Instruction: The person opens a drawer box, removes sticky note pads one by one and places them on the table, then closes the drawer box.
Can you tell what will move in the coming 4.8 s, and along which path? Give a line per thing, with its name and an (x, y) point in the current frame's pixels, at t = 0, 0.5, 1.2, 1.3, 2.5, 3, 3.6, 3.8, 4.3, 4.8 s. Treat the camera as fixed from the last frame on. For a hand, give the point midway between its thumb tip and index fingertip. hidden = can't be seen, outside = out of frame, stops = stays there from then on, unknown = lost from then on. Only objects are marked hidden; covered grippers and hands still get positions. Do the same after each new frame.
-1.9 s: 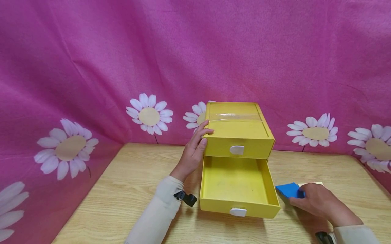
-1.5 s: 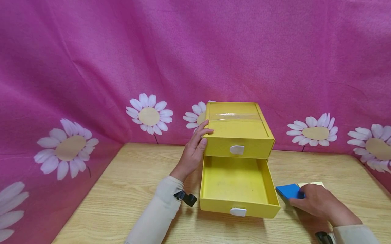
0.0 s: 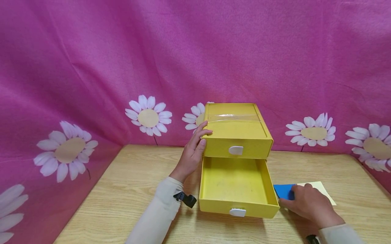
right hand: (285, 194) (283, 192) (283, 193) (283, 193) (284, 193) (284, 191) (282, 183) (281, 182) (280, 179) (278, 177)

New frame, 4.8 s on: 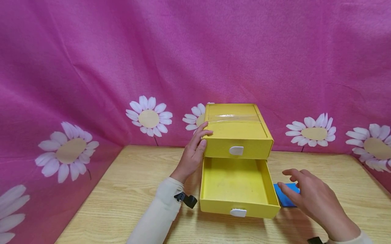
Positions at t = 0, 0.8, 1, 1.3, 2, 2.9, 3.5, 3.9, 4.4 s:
right hand: (278, 178) (274, 178) (272, 179) (267, 185) (257, 198) (245, 212) (244, 214) stops

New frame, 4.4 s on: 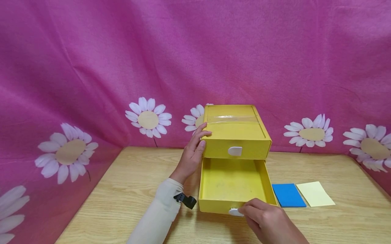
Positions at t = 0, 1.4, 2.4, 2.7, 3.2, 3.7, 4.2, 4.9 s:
yellow drawer with white tab handle: (236, 190) (236, 185) (235, 181) (235, 180) (234, 177) (234, 174) (234, 172) (233, 169)
right hand: (240, 214) (240, 200) (238, 191) (238, 189) (236, 182) (237, 179) (237, 175) (237, 170)

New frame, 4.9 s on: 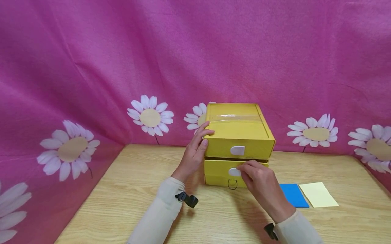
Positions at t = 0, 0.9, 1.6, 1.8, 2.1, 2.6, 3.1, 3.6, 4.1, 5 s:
right hand: (239, 170) (239, 165) (241, 165) (242, 165) (244, 170) (243, 178) (241, 186) (237, 187) (236, 189) (233, 189)

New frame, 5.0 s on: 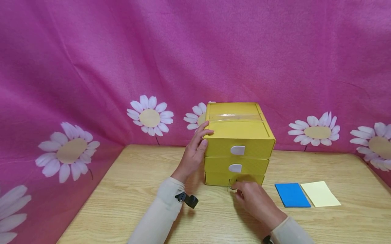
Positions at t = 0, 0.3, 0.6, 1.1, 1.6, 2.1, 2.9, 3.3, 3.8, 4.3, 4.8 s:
yellow drawer with black loop handle: (233, 180) (233, 180) (233, 179) (233, 179) (233, 179) (234, 180) (233, 183) (233, 185) (234, 187) (234, 189) (234, 191)
right hand: (233, 189) (236, 190) (235, 190) (236, 189) (237, 189) (238, 191) (238, 194) (238, 196) (238, 200) (239, 204) (239, 207)

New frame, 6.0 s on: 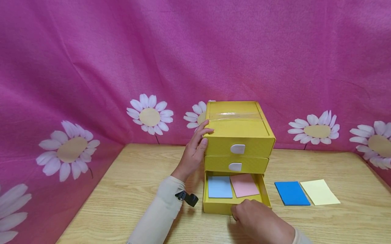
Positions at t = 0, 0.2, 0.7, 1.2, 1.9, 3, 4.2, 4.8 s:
right hand: (239, 217) (239, 220) (241, 225) (240, 228) (237, 233) (238, 241) (230, 214) (228, 206)

